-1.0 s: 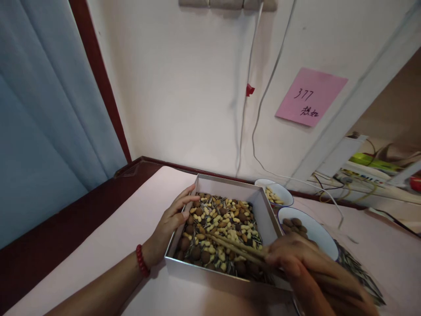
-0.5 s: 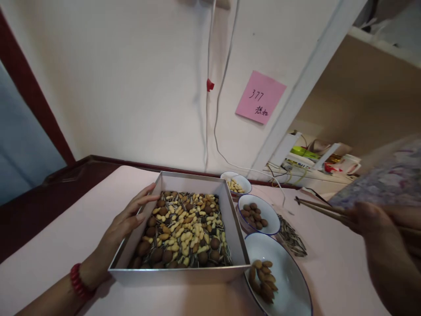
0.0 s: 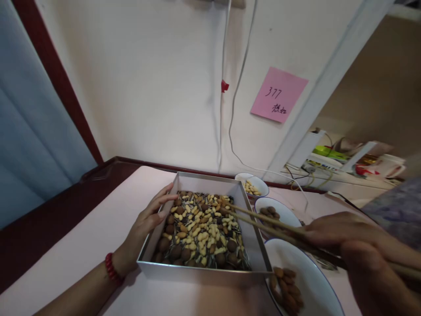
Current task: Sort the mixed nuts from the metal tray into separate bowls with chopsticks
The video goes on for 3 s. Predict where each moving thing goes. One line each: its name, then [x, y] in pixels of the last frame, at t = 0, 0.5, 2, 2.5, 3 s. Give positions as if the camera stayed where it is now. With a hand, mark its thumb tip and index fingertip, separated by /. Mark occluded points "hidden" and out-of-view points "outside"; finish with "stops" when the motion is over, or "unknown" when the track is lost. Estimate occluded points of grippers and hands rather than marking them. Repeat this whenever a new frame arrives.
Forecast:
pair of wooden chopsticks: [293, 235] [225, 242] hidden hidden [209, 254]
right hand: [331, 240]/[309, 241] [236, 246]/[227, 255] unknown

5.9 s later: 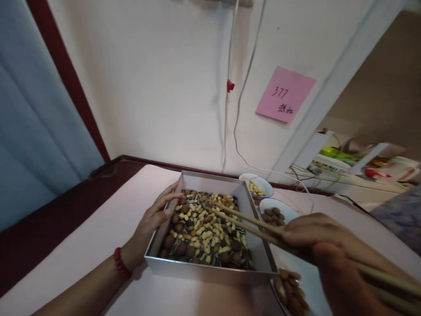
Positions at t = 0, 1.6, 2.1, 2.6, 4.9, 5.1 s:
pair of wooden chopsticks: [276, 236] hidden hidden [233, 243] hidden [197, 257]

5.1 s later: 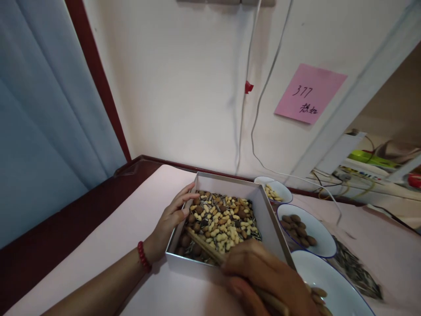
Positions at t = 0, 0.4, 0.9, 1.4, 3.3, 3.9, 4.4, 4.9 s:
pair of wooden chopsticks: [218, 258] [237, 247] [216, 249] [221, 254] hidden hidden [284, 236] [262, 248]
right hand: [229, 273]/[220, 277] [251, 259]/[243, 264] [226, 265]/[218, 271] [235, 261]/[227, 273] unknown

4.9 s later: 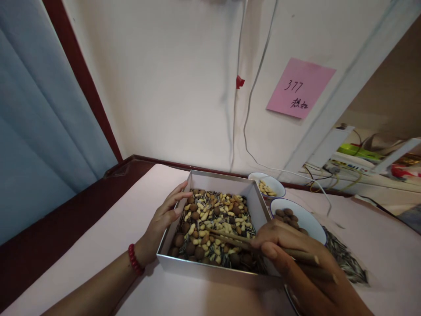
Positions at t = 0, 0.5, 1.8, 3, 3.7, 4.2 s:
pair of wooden chopsticks: [253, 245] [272, 233] outside [249, 248] [283, 242] outside
right hand: [267, 244]/[264, 269] [280, 233]/[274, 243] outside [258, 253]/[255, 270] [321, 253]/[303, 253] outside

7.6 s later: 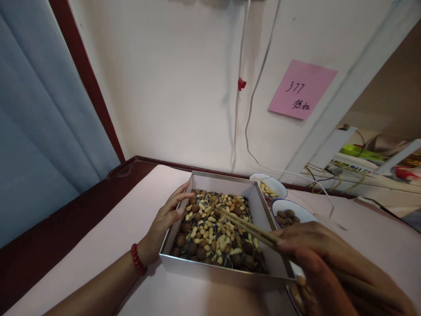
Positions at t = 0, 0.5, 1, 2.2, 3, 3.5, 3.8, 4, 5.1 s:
pair of wooden chopsticks: [273, 241] outside [316, 233] [255, 242] [280, 240] [300, 240] [272, 243] [273, 242] [274, 238]
right hand: [298, 248]/[281, 250] outside [360, 244]/[338, 239] [260, 243]/[257, 260] unknown

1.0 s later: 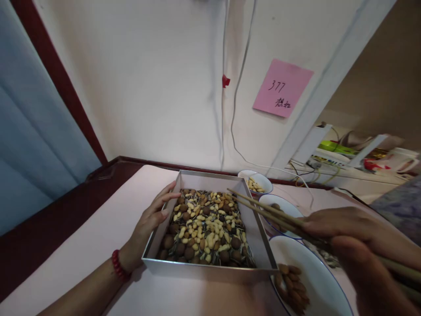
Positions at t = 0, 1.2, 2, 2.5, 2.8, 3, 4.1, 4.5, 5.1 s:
pair of wooden chopsticks: [295, 226] [240, 238] [262, 235] [280, 233] [255, 239] [256, 238] [257, 233] [276, 234] [313, 235]
right hand: [331, 233]/[314, 229] [244, 239]/[242, 256] unknown

